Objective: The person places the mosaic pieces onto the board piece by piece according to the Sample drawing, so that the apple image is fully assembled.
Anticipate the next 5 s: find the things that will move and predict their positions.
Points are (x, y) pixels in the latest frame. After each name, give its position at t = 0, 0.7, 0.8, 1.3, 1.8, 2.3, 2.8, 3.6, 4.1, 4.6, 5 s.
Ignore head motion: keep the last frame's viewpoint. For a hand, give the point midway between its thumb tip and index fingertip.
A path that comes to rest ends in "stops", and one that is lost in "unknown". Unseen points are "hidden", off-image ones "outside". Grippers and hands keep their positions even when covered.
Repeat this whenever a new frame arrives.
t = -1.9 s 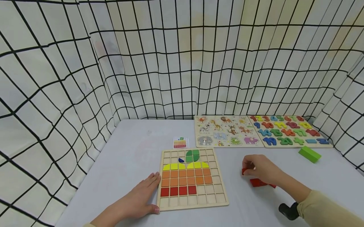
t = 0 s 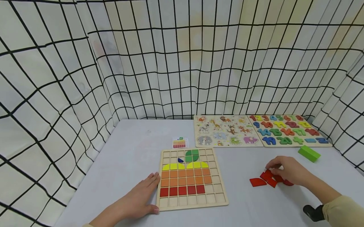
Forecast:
red square tile: (269, 173) (270, 170) (263, 167) (215, 184) (209, 189) stops
red quarter-circle tile: (262, 182) (262, 182) (262, 182) (262, 182) (262, 182) (262, 182) (260, 179) (262, 180) (239, 175) (204, 177) (168, 198)
right hand: (260, 170) (259, 170) (253, 169) (208, 181) (201, 186) (211, 178) (243, 182) (249, 182) (228, 172) (194, 175) (162, 194)

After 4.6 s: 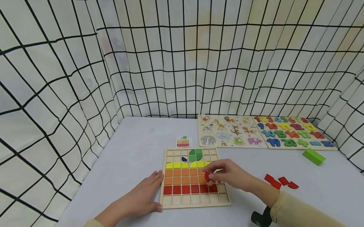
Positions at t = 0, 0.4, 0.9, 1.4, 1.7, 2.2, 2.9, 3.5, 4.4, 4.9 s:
red quarter-circle tile: (208, 177) (172, 196) (167, 200) stops
red square tile: (258, 183) (258, 183) (258, 183) (258, 183) (258, 183) (256, 183) (255, 182) (194, 191) (176, 200) (177, 199)
right hand: (198, 174) (166, 192) (159, 197) (163, 200) (165, 202) (212, 171) (244, 181) (187, 188) (168, 196) (179, 189)

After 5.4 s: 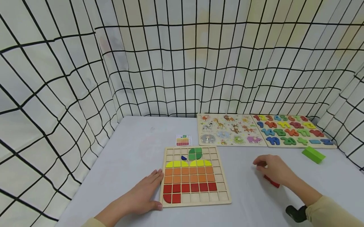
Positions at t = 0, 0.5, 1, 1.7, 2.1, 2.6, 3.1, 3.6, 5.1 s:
red square tile: (267, 177) (267, 176) (237, 176) (186, 197) stops
red square tile: (275, 184) (275, 184) (275, 184) (275, 184) (275, 184) (275, 184) (275, 184) (272, 180) (196, 197)
right hand: (246, 168) (257, 175) (228, 177) (179, 194) (178, 195) (202, 179) (260, 175) (261, 181) (187, 194)

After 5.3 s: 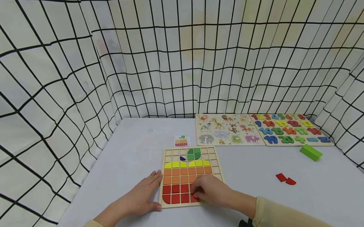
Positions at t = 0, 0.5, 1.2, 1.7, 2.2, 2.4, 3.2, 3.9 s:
red square tile: (281, 177) (281, 177) (278, 175) (229, 178) (204, 196) stops
right hand: (186, 194) (225, 173) (268, 177) (221, 177) (195, 193) (195, 193) (243, 167) (275, 180)

